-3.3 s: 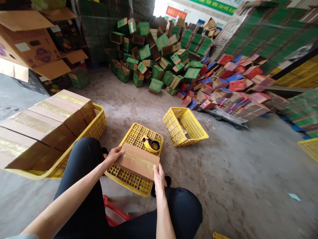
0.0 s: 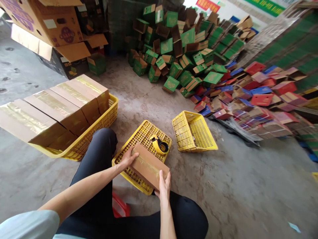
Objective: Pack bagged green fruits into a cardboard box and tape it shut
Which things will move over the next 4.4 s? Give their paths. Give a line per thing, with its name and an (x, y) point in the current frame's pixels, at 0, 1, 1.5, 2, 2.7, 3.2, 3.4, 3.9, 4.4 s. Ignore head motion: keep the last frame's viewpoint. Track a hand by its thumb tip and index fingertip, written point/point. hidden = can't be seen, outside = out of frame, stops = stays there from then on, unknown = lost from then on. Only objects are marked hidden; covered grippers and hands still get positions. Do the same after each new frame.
small brown cardboard box: (150, 166) (147, 163) (143, 163) (139, 162) (123, 162) stops
yellow tape dispenser: (160, 145) (160, 145) (160, 142) (155, 156) (150, 156) (147, 156) (146, 154) (146, 155) (147, 158)

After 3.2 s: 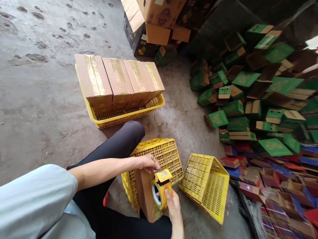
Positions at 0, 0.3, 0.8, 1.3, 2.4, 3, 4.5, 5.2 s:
small brown cardboard box: (148, 193) (148, 193) (148, 193) (148, 193) (148, 193) (148, 193) (150, 194) (163, 208)
left hand: (161, 171)/(159, 170) (159, 167)/(157, 168) (156, 163)/(154, 165) (153, 157)/(153, 158) (149, 153)/(147, 151) (146, 157)/(145, 158) (148, 163)/(157, 156) (148, 183)/(157, 166)
right hand: (166, 188)/(161, 190) (164, 185)/(161, 190) (163, 183)/(161, 190) (163, 185)/(161, 193) (161, 177)/(159, 186) (161, 178)/(159, 187) (162, 180)/(159, 188) (161, 184)/(159, 191)

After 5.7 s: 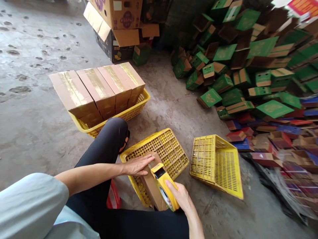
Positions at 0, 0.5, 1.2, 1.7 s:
yellow tape dispenser: (165, 187) (165, 188) (164, 187) (169, 198)
left hand: (148, 175)/(153, 158) (150, 183)/(159, 165) (147, 185)/(157, 165) (148, 189)/(156, 166)
right hand: (165, 178)/(166, 188) (164, 181)/(165, 189) (165, 180)/(167, 191) (169, 192)/(171, 200)

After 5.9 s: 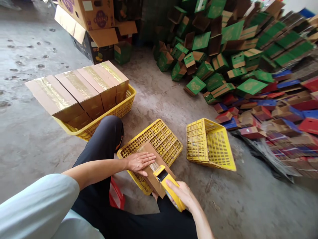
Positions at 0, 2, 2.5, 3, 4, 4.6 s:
yellow tape dispenser: (169, 188) (174, 202) (172, 201) (170, 200) (175, 211) (176, 212)
left hand: (147, 177)/(155, 161) (146, 176)/(157, 166) (150, 184)/(162, 172) (148, 184)/(162, 170) (148, 193)/(165, 182) (149, 201)/(167, 188)
right hand: (165, 182)/(169, 190) (172, 192)/(175, 202) unknown

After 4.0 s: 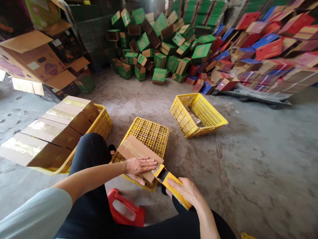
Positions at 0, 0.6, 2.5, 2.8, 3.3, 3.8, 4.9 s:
small brown cardboard box: (140, 158) (139, 158) (140, 157) (142, 160) (137, 158) (144, 170) (124, 166)
yellow tape dispenser: (172, 186) (174, 187) (178, 192) (174, 188) (170, 184) (167, 176) (154, 185)
left hand: (143, 184)/(155, 166) (147, 192)/(160, 170) (157, 173)/(167, 164) (141, 146)/(142, 136) (125, 136)/(124, 146) (130, 153)/(132, 160) (116, 170)/(129, 162)
right hand: (169, 179)/(176, 188) (169, 179)/(176, 190) (172, 186)/(178, 194) (167, 181)/(174, 188) (164, 176)/(172, 184) (157, 173)/(175, 182) (145, 173)/(159, 186)

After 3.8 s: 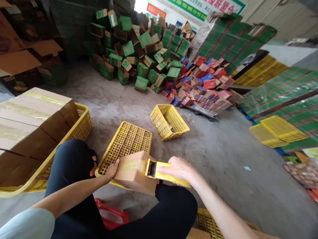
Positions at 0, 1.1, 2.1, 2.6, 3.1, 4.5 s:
small brown cardboard box: (135, 171) (127, 170) (132, 170) (134, 170) (136, 169) (136, 172)
yellow tape dispenser: (166, 173) (157, 181) (162, 185) (162, 187) (172, 197) (159, 194)
left hand: (121, 156)/(122, 164) (121, 174)/(131, 165) (131, 189)/(143, 172) (133, 199)/(147, 174) (134, 195)/(146, 176) (135, 204)/(148, 185)
right hand: (159, 171)/(172, 175) (151, 173)/(159, 181) (156, 180)/(161, 187) (158, 181)/(162, 189) (168, 188)/(169, 196) (158, 191)/(160, 195)

